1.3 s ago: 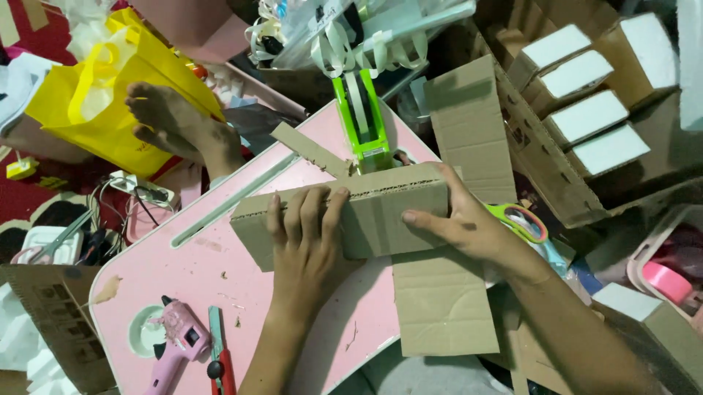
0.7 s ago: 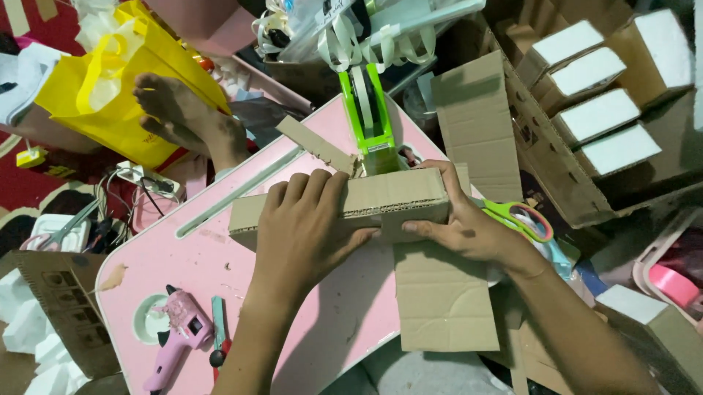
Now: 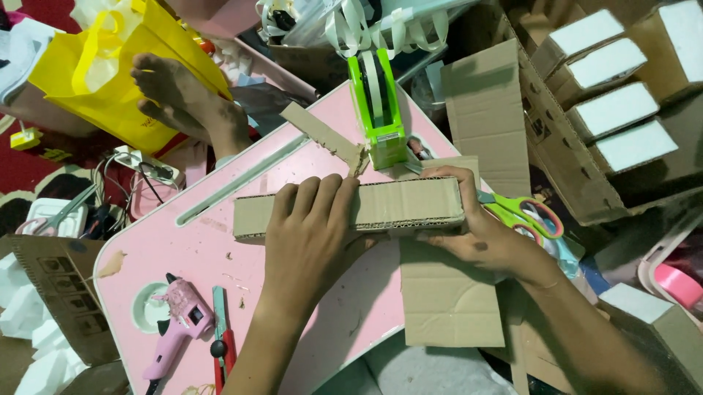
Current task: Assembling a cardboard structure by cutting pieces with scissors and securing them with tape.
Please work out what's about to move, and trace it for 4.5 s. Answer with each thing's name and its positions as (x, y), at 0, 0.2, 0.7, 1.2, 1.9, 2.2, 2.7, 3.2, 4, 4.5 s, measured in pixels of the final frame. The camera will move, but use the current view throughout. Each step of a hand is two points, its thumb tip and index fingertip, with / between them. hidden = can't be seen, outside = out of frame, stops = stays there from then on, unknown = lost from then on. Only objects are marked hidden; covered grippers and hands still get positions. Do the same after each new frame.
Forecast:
long brown cardboard box: (349, 208) (349, 211) (356, 229) (353, 228) (359, 223) (360, 223) (353, 216) (350, 227) (341, 217) (343, 233)
left hand: (360, 236)/(351, 180) (358, 227)/(351, 188) (353, 247)/(359, 245) (384, 281)/(354, 175) (387, 275)/(365, 179) (389, 276)/(368, 181) (346, 208)/(363, 183) (346, 223)/(359, 217) (358, 238)/(345, 187) (336, 235)/(350, 229)
right hand: (420, 239)/(431, 177) (427, 240)/(434, 187) (430, 273)/(434, 244) (428, 267)/(430, 248) (447, 201)/(453, 154) (441, 201)/(436, 174) (447, 215)/(444, 176) (446, 239)/(446, 203) (446, 244)/(441, 211) (443, 284)/(442, 241)

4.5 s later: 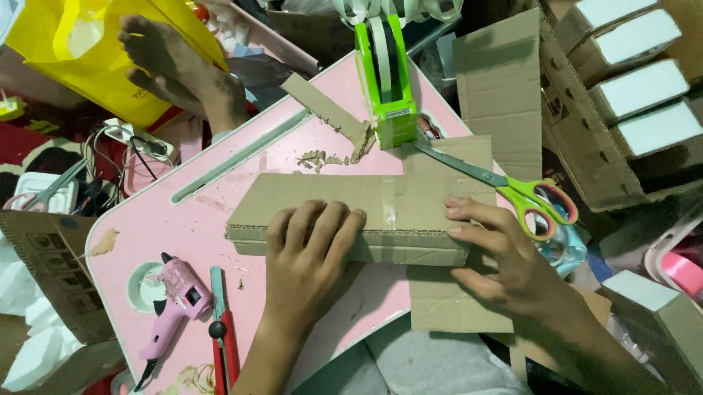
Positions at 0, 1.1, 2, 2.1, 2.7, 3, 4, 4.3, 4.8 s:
long brown cardboard box: (349, 218) (352, 201) (365, 212) (364, 213) (357, 214) (359, 212) (357, 223) (360, 211) (357, 227)
left hand: (342, 220)/(358, 214) (388, 257)/(358, 214) (395, 265)/(378, 216) (394, 265)/(375, 216) (392, 265)/(369, 219) (395, 264)/(371, 218) (393, 276)/(393, 245) (395, 243)/(361, 175) (396, 252)/(359, 195)
right hand: (451, 273)/(455, 229) (450, 256)/(444, 248) (453, 256)/(439, 245) (450, 255)/(434, 245) (444, 258)/(425, 248) (447, 258)/(428, 248) (440, 237)/(454, 188) (445, 240)/(466, 194) (450, 254)/(455, 202)

